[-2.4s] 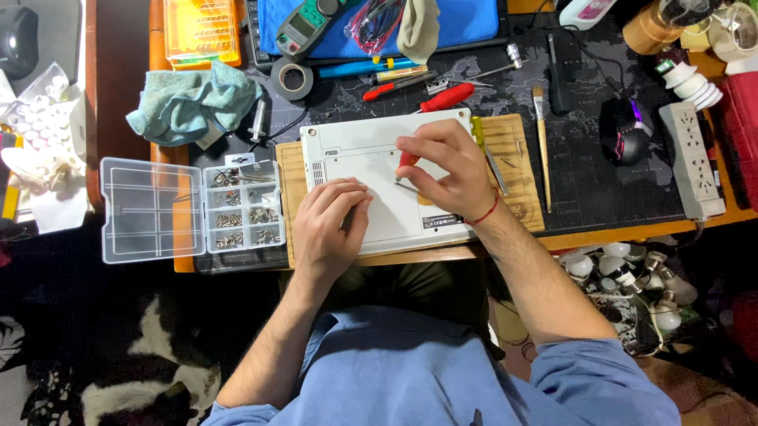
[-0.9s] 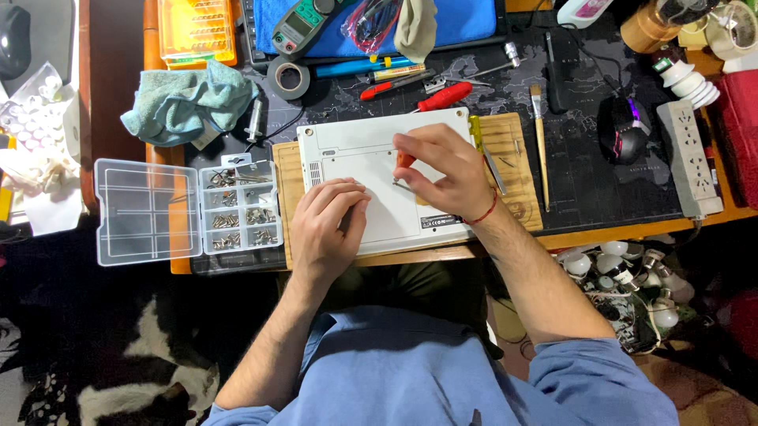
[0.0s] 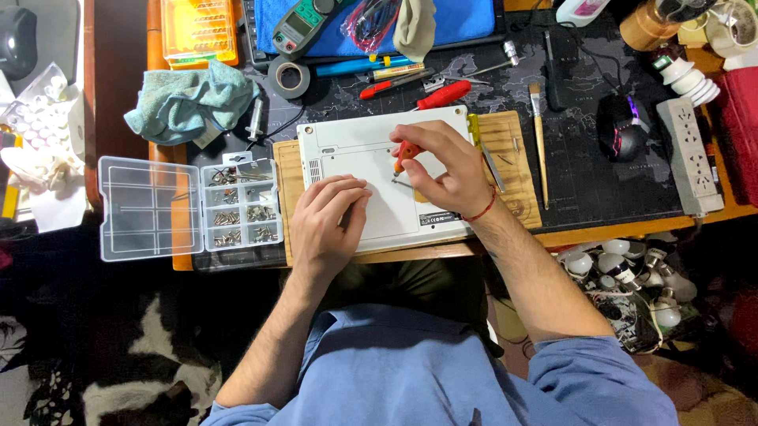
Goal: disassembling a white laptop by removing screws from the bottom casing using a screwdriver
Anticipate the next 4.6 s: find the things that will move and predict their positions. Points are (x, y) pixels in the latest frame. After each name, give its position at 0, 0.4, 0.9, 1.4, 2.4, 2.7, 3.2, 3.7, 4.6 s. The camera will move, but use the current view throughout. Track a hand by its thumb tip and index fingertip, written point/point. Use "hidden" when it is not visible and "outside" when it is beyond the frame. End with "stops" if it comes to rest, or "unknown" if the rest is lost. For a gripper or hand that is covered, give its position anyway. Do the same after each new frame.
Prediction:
left hand: (365, 196)/(370, 195) (365, 195)/(370, 196) (363, 195)/(368, 196) (363, 195)/(368, 196) (364, 196)/(369, 196) (364, 195)/(369, 196) (363, 196)/(368, 196) (363, 195)/(368, 196) (359, 195)/(362, 178)
right hand: (402, 159)/(393, 129) (402, 160)/(393, 130) (400, 159)/(394, 129) (402, 160)/(396, 130) (401, 161)/(391, 136) (400, 164)/(392, 136) (402, 167)/(394, 137) (405, 164)/(393, 137) (401, 162)/(411, 131)

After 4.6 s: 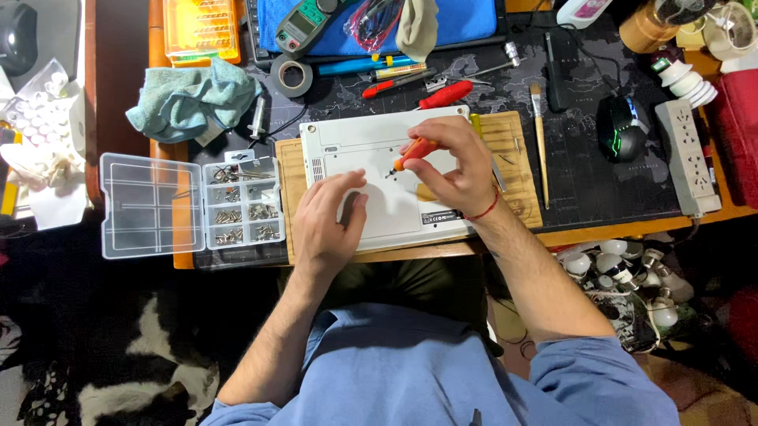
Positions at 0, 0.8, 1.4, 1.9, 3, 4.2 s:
red and orange screwdriver: (411, 154) (392, 141) (389, 147) (390, 148) (334, 151) (401, 112)
tiny laptop screw: (387, 176) (361, 188) (359, 193) hidden hidden hidden
left hand: (362, 193)/(365, 177) (366, 200)/(360, 179) (364, 199)/(357, 191) (353, 195)/(351, 191) (262, 186)/(263, 185) (331, 194)/(351, 186)
right hand: (405, 160)/(416, 130) (386, 145)/(405, 102) (379, 155)/(400, 110) (383, 154)/(399, 105) (336, 159)/(338, 116) (404, 113)/(413, 75)

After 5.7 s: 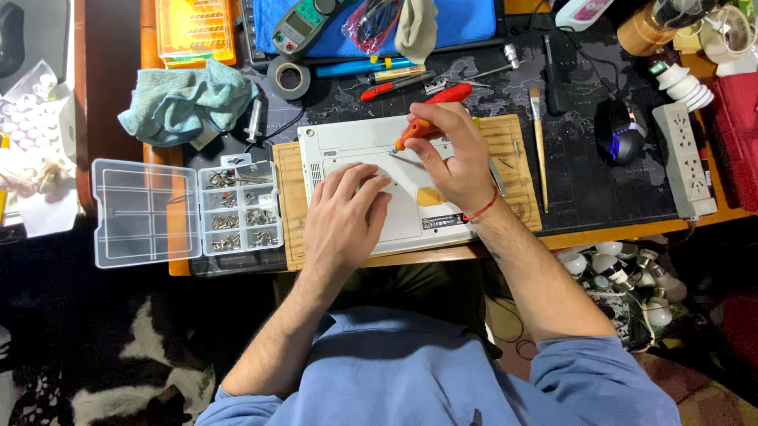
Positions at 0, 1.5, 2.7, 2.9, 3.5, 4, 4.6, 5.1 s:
red and orange screwdriver: (410, 134) (401, 128) (391, 131) (394, 130) (399, 130) stops
right hand: (406, 139)/(413, 106) (391, 126)/(393, 97) (386, 132)/(370, 104) (388, 133)/(375, 104) (388, 132)/(383, 104) (394, 133)/(383, 107) (391, 130)/(385, 104) (396, 132)/(391, 109)

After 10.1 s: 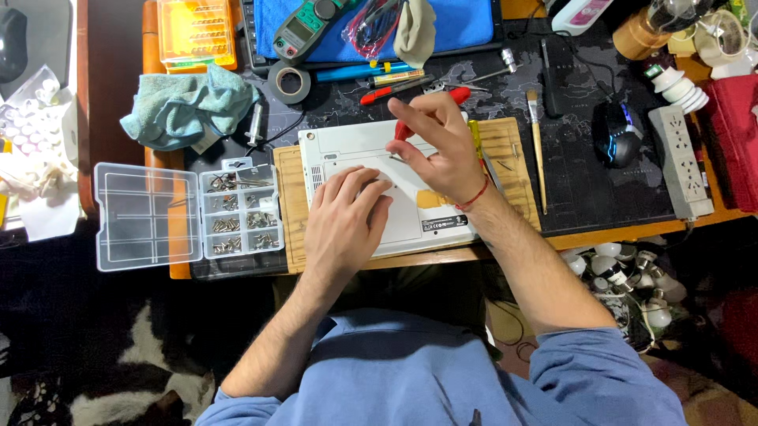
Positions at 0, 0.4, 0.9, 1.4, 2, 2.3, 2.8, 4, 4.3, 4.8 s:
right hand: (392, 142)/(391, 102) (389, 145)/(386, 105) (395, 142)/(390, 101) (395, 141)/(390, 100) (393, 140)/(394, 106) (412, 137)/(394, 106) (393, 144)/(394, 110) (404, 136)/(392, 105) (395, 139)/(393, 107) (395, 142)/(389, 109)

